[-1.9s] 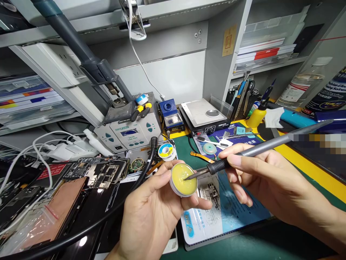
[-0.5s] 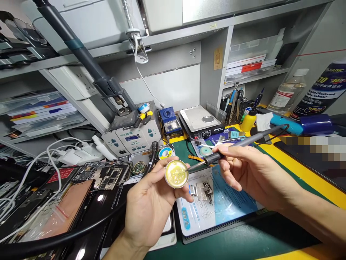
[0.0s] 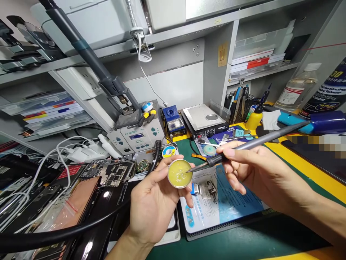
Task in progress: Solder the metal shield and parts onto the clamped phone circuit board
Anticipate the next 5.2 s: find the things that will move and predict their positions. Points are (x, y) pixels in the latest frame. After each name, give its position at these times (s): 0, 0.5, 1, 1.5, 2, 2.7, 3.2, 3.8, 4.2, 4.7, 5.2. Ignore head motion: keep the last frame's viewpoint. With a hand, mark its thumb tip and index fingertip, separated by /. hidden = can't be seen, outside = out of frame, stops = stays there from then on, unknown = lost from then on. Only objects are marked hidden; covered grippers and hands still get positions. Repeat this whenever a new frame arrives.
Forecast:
right hand: (223, 150)/(218, 156) (220, 155)/(214, 156) (219, 156)/(213, 159) (219, 148)/(216, 160) (218, 151)/(215, 161) (217, 152)/(216, 164) (218, 149)/(215, 159) (217, 152)/(216, 162) (217, 149)/(217, 160) (221, 147)/(220, 155) (234, 162)/(232, 163)

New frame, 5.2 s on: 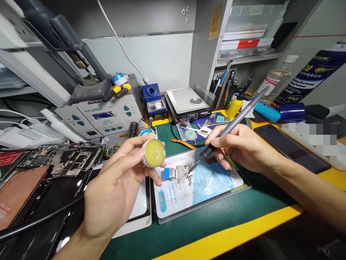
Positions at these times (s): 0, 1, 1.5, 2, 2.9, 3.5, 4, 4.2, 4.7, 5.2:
small round tin of yellow flux: (154, 153) (161, 161) (166, 159) (169, 163) stops
gray soldering iron: (224, 133) (233, 136) (236, 135) (238, 135) (234, 138) (235, 137) (234, 138) (234, 137) (241, 141) (246, 144)
left hand: (140, 150)/(154, 142) (153, 155)/(159, 147) (159, 156)/(162, 145) (162, 156)/(168, 148) (157, 158)/(164, 148) stops
right hand: (212, 145)/(211, 146) (212, 149)/(212, 152) (215, 151)/(218, 154) (213, 151)/(216, 154) (212, 151)/(214, 153) (213, 151)/(215, 153) (212, 152)/(214, 154) (213, 153)/(215, 155) (217, 160)/(215, 156) (223, 161)/(215, 160)

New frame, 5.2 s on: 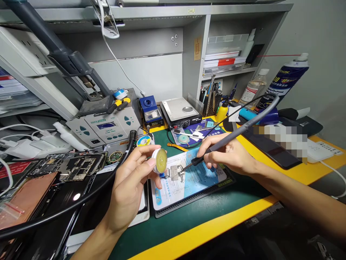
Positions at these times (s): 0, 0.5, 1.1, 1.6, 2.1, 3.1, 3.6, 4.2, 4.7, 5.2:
gray soldering iron: (222, 143) (224, 144) (221, 144) (219, 146) (220, 145) (210, 140) (208, 137) stops
left hand: (153, 156)/(158, 149) (154, 155)/(160, 150) (155, 155)/(160, 151) (155, 156)/(160, 151) (156, 157)/(161, 152) (156, 158)/(160, 153) (160, 158)/(162, 153) (160, 159)/(162, 153) (160, 159)/(161, 153) (151, 154)/(162, 151)
right hand: (206, 158)/(200, 158) (207, 158)/(200, 160) (208, 159)/(202, 160) (206, 159)/(201, 160) (207, 158)/(200, 158) (198, 149)/(199, 152) (196, 147)/(200, 152) (196, 147)/(200, 151) (196, 146)/(199, 150) (198, 143)/(202, 148)

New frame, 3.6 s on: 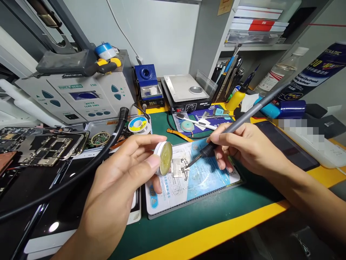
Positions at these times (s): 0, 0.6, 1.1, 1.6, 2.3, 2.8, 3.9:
small round tin of yellow flux: (164, 158) (164, 159) (165, 158) (159, 155) (156, 157) (157, 155) (158, 155)
gray soldering iron: (231, 128) (233, 128) (233, 127) (234, 127) (241, 123) (243, 122) (244, 121)
left hand: (161, 152)/(163, 143) (161, 153)/(163, 144) (161, 153)/(162, 143) (148, 144)/(165, 140) (144, 142)/(167, 140) (144, 140)/(168, 140) (146, 144)/(168, 143)
right hand: (210, 139)/(215, 146) (210, 139)/(214, 145) (210, 138)/(214, 144) (214, 134)/(218, 141) (229, 119)/(222, 132) (230, 120)/(226, 132) (231, 118)/(224, 129)

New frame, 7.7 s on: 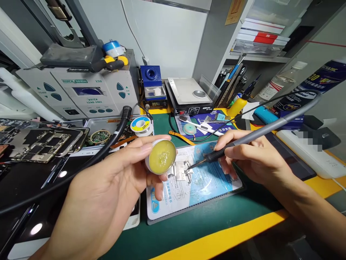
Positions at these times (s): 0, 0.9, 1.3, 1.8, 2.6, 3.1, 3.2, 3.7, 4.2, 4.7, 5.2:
small round tin of yellow flux: (162, 157) (162, 157) (162, 157) (161, 157) (120, 132) (120, 129) (121, 129) (120, 132) (111, 130) (121, 137) (118, 138)
gray soldering iron: (243, 141) (245, 141) (245, 141) (247, 138) (240, 111) (175, 52) (170, 50) (158, 63) (156, 74) stops
round metal tin lid: (200, 94) (200, 94) (200, 94) (200, 94) (200, 94) hidden hidden hidden hidden hidden (203, 85)
left hand: (151, 144)/(169, 141) (150, 145)/(166, 138) (153, 145)/(167, 138) (152, 143)/(167, 143) (97, 107)/(126, 117) (93, 106)/(120, 111) (94, 109)/(121, 112) (93, 110)/(123, 113) (82, 104)/(114, 114) (95, 112)/(122, 124) (107, 132)/(118, 129)
right hand: (226, 154)/(219, 150) (227, 154)/(221, 151) (228, 153)/(221, 151) (228, 150)/(222, 148) (221, 108)/(212, 110) (157, 53)/(160, 54) (150, 56)/(154, 56) (143, 68)/(149, 68) (168, 105)/(171, 108) (191, 91)/(192, 87) (195, 79)/(196, 76)

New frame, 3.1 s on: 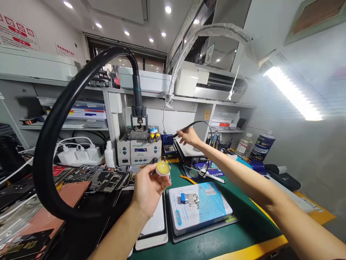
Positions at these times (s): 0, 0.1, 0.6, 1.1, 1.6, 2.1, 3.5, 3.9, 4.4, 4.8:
small round tin of yellow flux: (163, 169) (163, 169) (165, 170) (164, 168) (167, 172) (167, 171) (184, 182) (185, 183) (187, 181) (189, 181)
gray soldering iron: (182, 131) (180, 130) (173, 135) (172, 140) stops
round metal tin lid: hidden hidden hidden hidden hidden (198, 145) (196, 169) stops
left hand: (157, 158)/(162, 160) (157, 159)/(162, 161) (160, 160)/(165, 161) (158, 158)/(164, 161) (161, 160)/(167, 166) (164, 168)/(168, 167) (177, 174)/(187, 173) (178, 176)/(187, 173) (182, 176)/(189, 173) (183, 176)/(190, 172)
right hand: (176, 133)/(176, 132) (172, 134)/(173, 133) (168, 139)/(170, 137) (183, 158)/(183, 159) (192, 148)/(192, 146) (193, 143)/(194, 141) (203, 166)/(203, 171) (203, 166)/(204, 173) (202, 167)/(203, 172) (203, 169)/(203, 170)

